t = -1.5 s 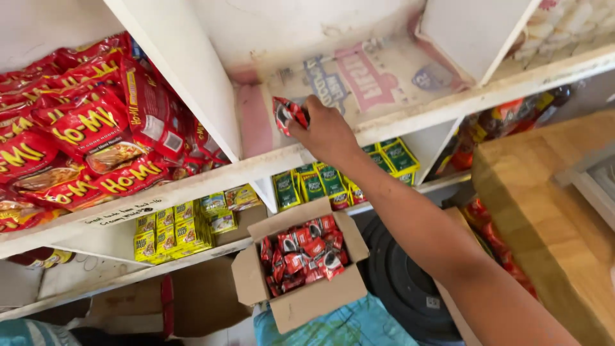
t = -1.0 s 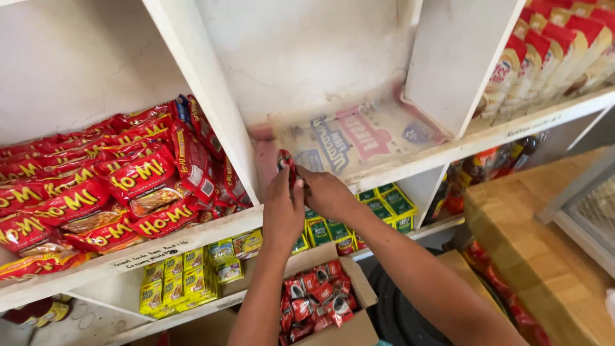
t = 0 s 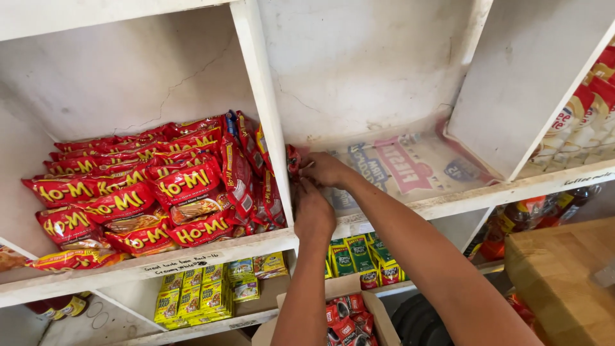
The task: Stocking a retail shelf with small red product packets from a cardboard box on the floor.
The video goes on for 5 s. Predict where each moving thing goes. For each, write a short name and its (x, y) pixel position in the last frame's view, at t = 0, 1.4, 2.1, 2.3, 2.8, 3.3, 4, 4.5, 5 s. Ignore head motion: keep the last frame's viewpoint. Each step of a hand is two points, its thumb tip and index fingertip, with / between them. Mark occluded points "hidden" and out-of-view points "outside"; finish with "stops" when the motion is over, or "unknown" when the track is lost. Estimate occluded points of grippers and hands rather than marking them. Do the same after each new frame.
small red coffee packet: (294, 161) (290, 165) (288, 177) stops
left hand: (317, 199)/(300, 177) (315, 202)/(306, 179) (326, 201)/(322, 190) (332, 256)/(336, 247) outside outside outside outside outside
right hand: (302, 174)/(299, 171) (296, 170)/(298, 156) (319, 151)/(321, 136) (362, 253)/(356, 249) outside outside outside outside outside

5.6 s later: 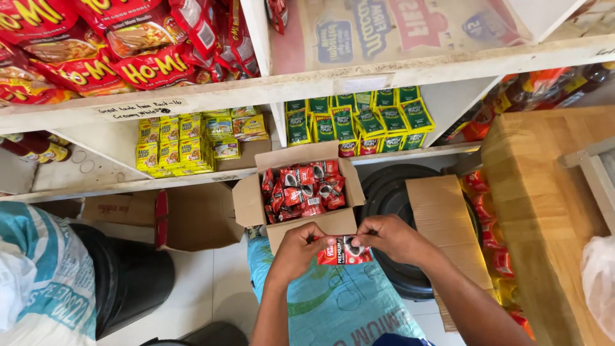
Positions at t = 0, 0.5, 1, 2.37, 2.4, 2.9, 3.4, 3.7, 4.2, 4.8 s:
small red coffee packet: (344, 251) (331, 225) (325, 236) (317, 27) (316, 25) (295, 14) stops
left hand: (332, 239)/(324, 244) (318, 224)/(324, 230) (305, 216)/(317, 221) (312, 58)/(310, 36) (311, 55)/(309, 33) (307, 48)/(302, 22) (310, 53)/(289, 24) (310, 57)/(287, 24) (309, 53)/(287, 25) (306, 52)/(287, 24)
right hand: (355, 242)/(358, 241) (347, 233)/(347, 235) (337, 246)/(341, 246) (322, 61)/(322, 18) (320, 59)/(320, 16) (302, 39)/(297, 11) (298, 39)/(293, 8) (298, 35)/(291, 5) (302, 37)/(298, 5) (297, 39)/(297, 4)

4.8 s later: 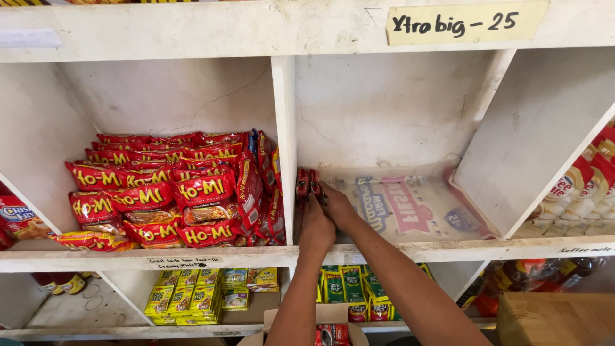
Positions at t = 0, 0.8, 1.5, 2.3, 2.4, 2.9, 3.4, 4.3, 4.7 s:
left hand: (323, 214)/(310, 192) (316, 245)/(320, 231) outside outside outside outside outside outside outside
right hand: (317, 202)/(319, 179) (343, 216)/(342, 204) outside outside/(343, 341) (335, 345)/(348, 340) outside outside outside outside

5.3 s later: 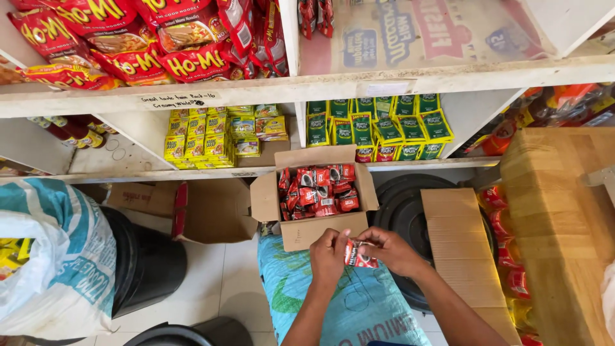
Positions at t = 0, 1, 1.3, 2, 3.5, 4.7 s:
small red coffee packet: (359, 255) (357, 244) (353, 227) (342, 239) (376, 55) (337, 13)
left hand: (346, 231)/(339, 242) (342, 230)/(339, 237) (335, 227)/(331, 223) (325, 220)/(331, 220) (365, 77)/(361, 53) (342, 43)/(341, 28)
right hand: (360, 250)/(357, 244) (364, 235)/(366, 237) (365, 225)/(366, 229) (354, 236)/(356, 237) (379, 85)/(384, 51) (342, 41)/(343, 12)

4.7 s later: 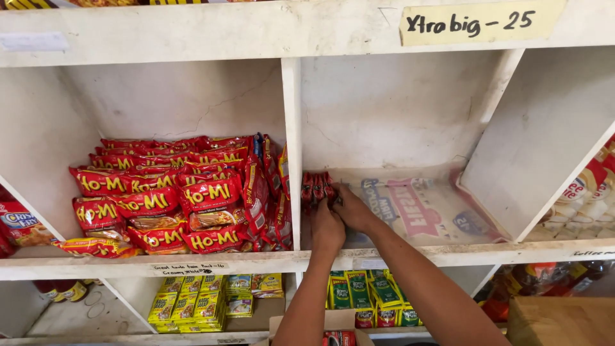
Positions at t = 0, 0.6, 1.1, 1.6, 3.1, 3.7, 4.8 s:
left hand: (333, 209)/(331, 197) (334, 209)/(331, 197) (334, 209)/(330, 202) (347, 268)/(346, 260) outside outside outside
right hand: (333, 204)/(333, 183) (338, 205)/(340, 179) (340, 203)/(345, 174) (369, 235)/(366, 223) outside outside outside

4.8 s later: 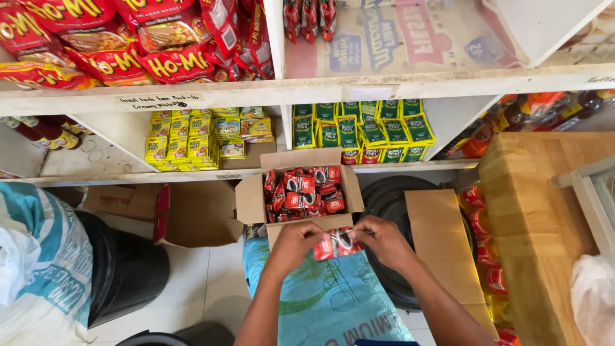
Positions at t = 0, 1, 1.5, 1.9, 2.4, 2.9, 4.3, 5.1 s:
small red coffee packet: (336, 244) (331, 220) (340, 241) (340, 241) (345, 241) (336, 208) (368, 131) (356, 42)
left hand: (326, 237)/(324, 238) (324, 220)/(326, 222) (341, 247)/(330, 235) (338, 243)/(329, 237) (330, 235)/(326, 236) (325, 221)/(318, 213) (372, 165)/(363, 142) (350, 60)/(353, 50)
right hand: (354, 238)/(356, 238) (349, 234)/(347, 231) (355, 236)/(353, 232) (350, 238)/(350, 233) (358, 230)/(357, 225) (345, 225)/(347, 203) (378, 156)/(389, 128) (358, 69)/(363, 39)

